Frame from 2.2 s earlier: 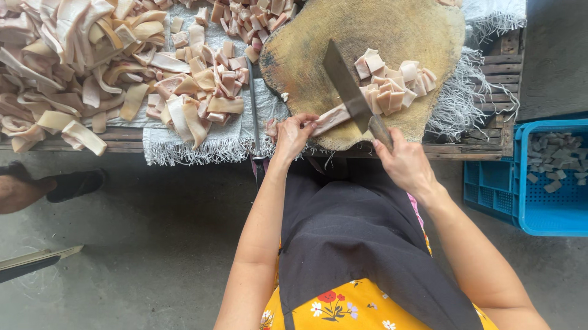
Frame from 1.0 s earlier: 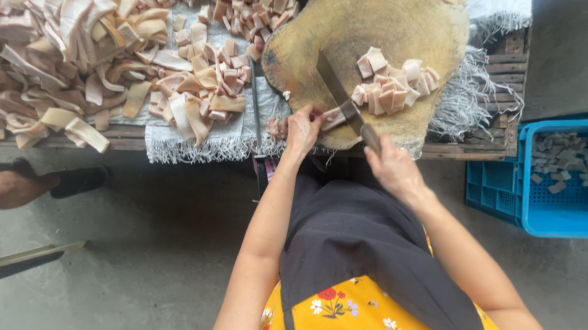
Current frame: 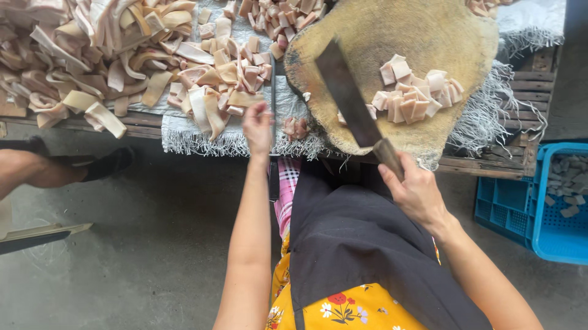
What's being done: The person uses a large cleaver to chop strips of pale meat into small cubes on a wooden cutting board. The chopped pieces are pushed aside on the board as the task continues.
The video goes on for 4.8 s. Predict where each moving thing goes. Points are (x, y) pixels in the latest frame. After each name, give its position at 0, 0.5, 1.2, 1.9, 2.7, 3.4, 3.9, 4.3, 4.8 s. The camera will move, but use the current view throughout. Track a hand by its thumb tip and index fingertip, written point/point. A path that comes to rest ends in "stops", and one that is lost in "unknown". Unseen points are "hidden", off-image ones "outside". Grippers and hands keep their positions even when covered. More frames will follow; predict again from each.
large steel cleaver: (352, 101) (399, 105) (400, 96) (400, 70) (365, 101) (373, 88) (364, 90) (394, 67) (381, 72)
long narrow pale meat strip: hidden (236, 79) (361, 82) (344, 126) (346, 125) (339, 127) (353, 119) stops
left hand: (267, 109)/(264, 100) (250, 90)/(241, 88) (328, 116)/(339, 106) (313, 136)/(310, 127) (319, 134)/(318, 131) (324, 130)/(321, 126) (334, 121)/(335, 116) (339, 120)/(338, 115) (338, 119)/(339, 115)
right hand: (383, 169)/(392, 152) (413, 160)/(429, 151) (408, 151)/(424, 147) (412, 152)/(429, 137) (381, 157)/(395, 150) (395, 143)/(409, 135) (383, 154)/(397, 144) (403, 144)/(416, 134) (396, 147)/(408, 135)

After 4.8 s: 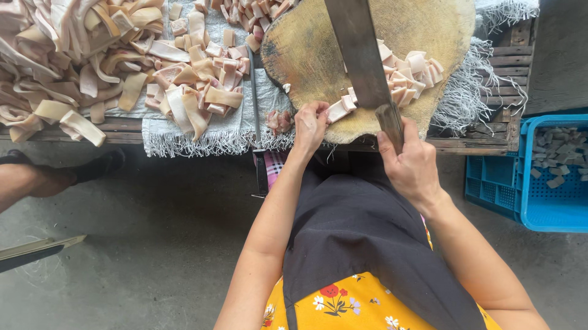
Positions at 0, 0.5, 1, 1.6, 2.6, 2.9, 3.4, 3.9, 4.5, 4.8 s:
large steel cleaver: (363, 60) (351, 70) (360, 99) (381, 86) (324, 90) (358, 80) (384, 88) (376, 49) (400, 50) (358, 89)
wide pale meat strip: hidden hidden hidden (195, 84) (342, 93) (342, 93) (350, 92) (338, 108) (353, 116) (354, 115)
flat white and tan meat strip: hidden hidden hidden hidden (307, 117) (293, 76) stops
tan-skinned meat strip: (223, 97) (223, 97) (226, 95) (231, 93) (256, 94) stops
left hand: (325, 111)/(325, 107) (322, 112)/(321, 105) (225, 111)/(223, 90) (209, 76)/(211, 65) (294, 113)/(301, 102) (284, 85)/(280, 69) (343, 104)/(337, 103) (317, 113)/(315, 105) (337, 112)/(337, 107) (337, 111)/(333, 109)
right hand: (382, 136)/(394, 123) (373, 143)/(384, 127) (388, 154)/(401, 144) (397, 143)/(413, 136) (350, 144)/(362, 137) (382, 146)/(392, 136) (391, 147)/(405, 141) (387, 132)/(399, 123) (412, 118)/(425, 109) (376, 147)/(393, 139)

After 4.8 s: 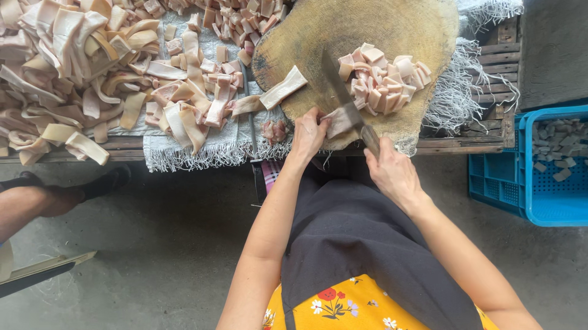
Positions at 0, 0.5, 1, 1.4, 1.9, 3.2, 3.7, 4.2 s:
large steel cleaver: (345, 95) (354, 61) (363, 82) (342, 101) (437, 51) (392, 96) (389, 96) (345, 73)
flat white and tan meat strip: (283, 88) (283, 88) (283, 88) (283, 88) (283, 88) (284, 89) (339, 103) (335, 123)
heap of chopped meat cubes: (384, 81) (384, 81) (384, 81) (384, 81) (384, 80) (355, 21) stops
left hand: (328, 118)/(324, 115) (328, 115)/(326, 114) (334, 120)/(332, 127) (337, 122)/(333, 125) (365, 117)/(345, 96) (262, 101)/(261, 101) (322, 109)/(318, 97) (316, 128)/(311, 125)
right hand: (366, 150)/(382, 141) (374, 142)/(386, 129) (382, 141)/(393, 134) (363, 155)/(377, 148) (434, 121)/(450, 114) (409, 158)/(421, 146) (403, 150)/(418, 148) (368, 143)/(381, 135)

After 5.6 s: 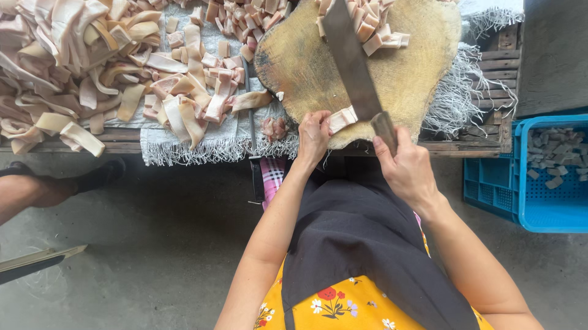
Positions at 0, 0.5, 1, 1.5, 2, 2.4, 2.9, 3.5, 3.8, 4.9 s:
large steel cleaver: (355, 66) (343, 91) (341, 119) (382, 99) (376, 96) (359, 76) (379, 70) (355, 72) (357, 72) (358, 110)
tan-skinned meat strip: (251, 100) (251, 100) (254, 97) (228, 103) (339, 124) (338, 128) (340, 126) (343, 123) (336, 125) hidden
left hand: (328, 119)/(329, 114) (325, 121)/(323, 115) (236, 111)/(237, 95) (235, 98)/(235, 101) (325, 126)/(319, 123) (317, 134)/(313, 131) (321, 129)/(318, 129) (328, 125)/(324, 125) (327, 124)/(325, 123) (219, 119)/(208, 118)
right hand: (377, 140)/(388, 132) (367, 145)/(378, 143) (373, 169)/(384, 162) (395, 153)/(409, 155) (393, 149)/(402, 150) (377, 150)/(392, 139) (386, 146)/(402, 135) (371, 149)/(387, 142) (380, 140)/(393, 130) (385, 162)/(399, 157)

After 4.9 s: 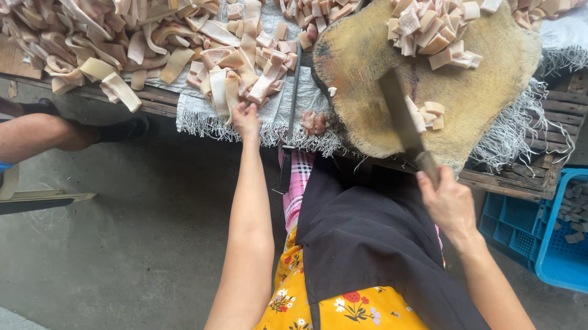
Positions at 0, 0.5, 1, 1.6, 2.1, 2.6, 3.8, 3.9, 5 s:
large steel cleaver: (402, 117) (430, 105) (429, 103) (436, 66) (424, 70) (412, 77) (424, 68) (392, 75) (425, 80)
long pink meat strip: (265, 81) (267, 76) (298, 38) (377, 126) (373, 129) (375, 129) (377, 126) (378, 128) hidden
left hand: (254, 103)/(243, 100) (264, 89)/(259, 86) (283, 57)/(282, 43) (342, 133)/(340, 128) (342, 133)/(339, 126) (348, 133)/(345, 127) (360, 127)/(357, 123) (361, 126)/(357, 122) (369, 123)/(364, 118)
right hand: (421, 174)/(436, 171) (432, 164)/(450, 164) (433, 163)/(447, 166) (439, 151)/(454, 145) (433, 149)/(446, 141) (425, 149)/(437, 146) (423, 151)/(437, 143) (404, 158)/(419, 146) (426, 148)/(427, 151)

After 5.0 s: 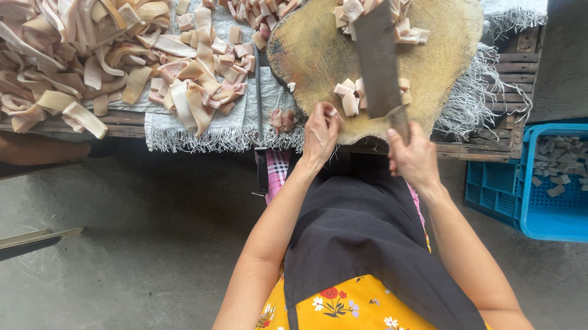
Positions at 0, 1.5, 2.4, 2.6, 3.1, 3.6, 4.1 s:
large steel cleaver: (379, 64) outside (384, 80) (396, 74) (404, 74) (428, 89) (425, 87)
long ragged pale meat strip: (203, 29) (203, 29) (197, 34) (231, 48) (202, 61) (335, 74) (360, 90)
heap of chopped meat cubes: (381, 18) outside hidden hidden hidden hidden hidden
left hand: (335, 114)/(330, 109) outside (208, 32)/(182, 20) (232, 58)/(218, 44) (207, 63)/(200, 48) (301, 73)/(297, 59) (344, 100)/(363, 88)
right hand: (391, 131)/(394, 134) outside (397, 138)/(413, 130) (405, 135)/(418, 139) (407, 136)/(421, 137) (426, 149)/(435, 150) (424, 147)/(441, 146)

